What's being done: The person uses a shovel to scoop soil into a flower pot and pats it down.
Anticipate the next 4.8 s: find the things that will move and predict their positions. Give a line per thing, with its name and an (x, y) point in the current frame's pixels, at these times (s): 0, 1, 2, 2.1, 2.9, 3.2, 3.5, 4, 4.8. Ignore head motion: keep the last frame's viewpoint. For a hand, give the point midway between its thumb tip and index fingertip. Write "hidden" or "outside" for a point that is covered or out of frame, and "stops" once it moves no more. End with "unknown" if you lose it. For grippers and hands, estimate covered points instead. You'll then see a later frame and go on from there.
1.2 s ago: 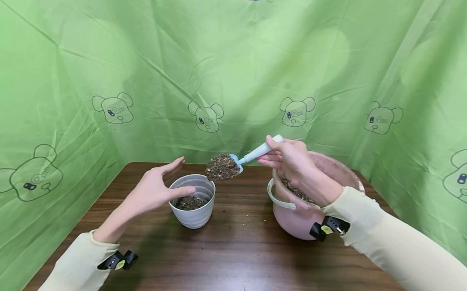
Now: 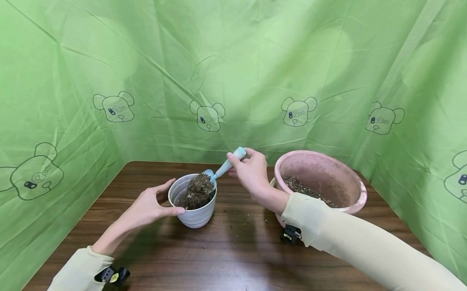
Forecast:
small light blue shovel: (217, 174) (208, 179) (318, 138) (332, 140) (321, 164) (314, 173) (324, 177) (324, 178) (323, 182)
left hand: (176, 194) (177, 195) (201, 168) (215, 168) (287, 184) stops
right hand: (228, 154) (206, 176) (348, 122) (360, 126) (330, 158) (320, 168) (331, 166) (325, 169) (326, 173)

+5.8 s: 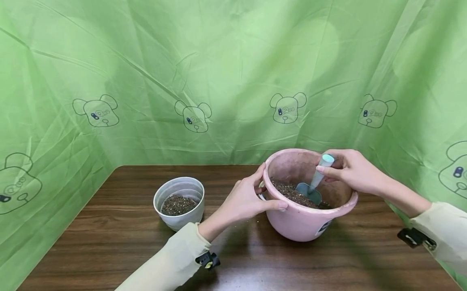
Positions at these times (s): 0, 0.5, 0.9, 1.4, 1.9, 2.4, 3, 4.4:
small light blue shovel: (314, 184) (316, 182) (316, 184) (310, 182) (308, 182) (309, 181) (311, 180) (325, 170)
right hand: (320, 169) (327, 163) (327, 162) (324, 160) (324, 161) (324, 162) (329, 163) (351, 157)

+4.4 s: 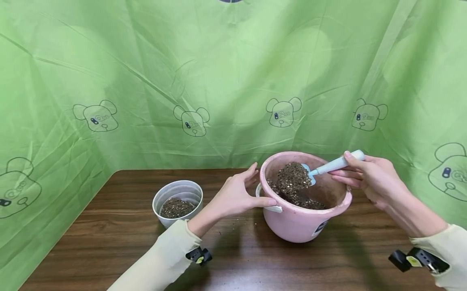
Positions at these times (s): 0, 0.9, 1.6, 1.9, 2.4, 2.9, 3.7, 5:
small light blue shovel: (320, 171) (322, 168) (322, 165) (315, 161) (287, 157) (255, 157) (216, 171) (201, 183)
left hand: (264, 180) (260, 179) (253, 177) (242, 174) (217, 170) (189, 172) (158, 188) (160, 204)
right hand: (343, 158) (348, 156) (348, 153) (341, 150) (311, 145) (277, 140) (236, 154) (213, 167)

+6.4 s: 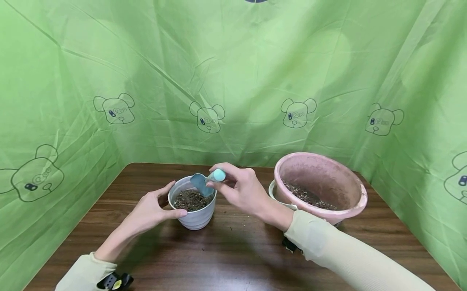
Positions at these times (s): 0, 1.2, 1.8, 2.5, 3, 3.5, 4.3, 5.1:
small light blue shovel: (207, 180) (323, 144) (326, 161) (314, 171) (323, 175) (325, 172) (327, 174) (323, 184)
left hand: (177, 196) (175, 184) (220, 175) (277, 187) (289, 186) (292, 184) stops
right hand: (208, 181) (347, 130) (348, 147) (323, 158) (330, 162) (330, 164) (331, 164) (328, 169)

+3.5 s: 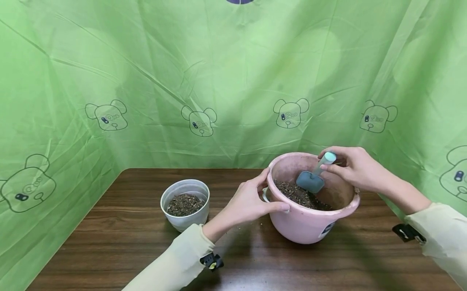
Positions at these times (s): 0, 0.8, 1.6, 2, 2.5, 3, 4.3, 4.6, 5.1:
small light blue shovel: (317, 172) (319, 174) (315, 184) (315, 184) (313, 184) (314, 186) (311, 186) stops

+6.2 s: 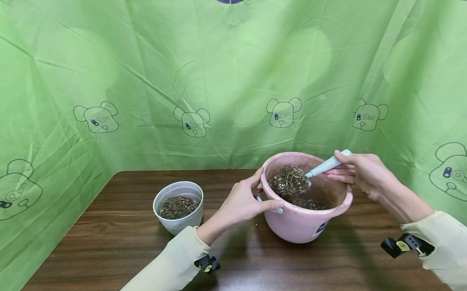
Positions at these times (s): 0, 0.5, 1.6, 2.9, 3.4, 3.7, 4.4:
small light blue shovel: (312, 173) (317, 171) (322, 167) (277, 153) (242, 155) (228, 159) (211, 169)
left hand: (275, 183) (270, 183) (262, 180) (215, 173) (183, 176) (168, 179) (156, 195)
right hand: (333, 157) (339, 157) (348, 154) (300, 135) (263, 135) (248, 140) (228, 149)

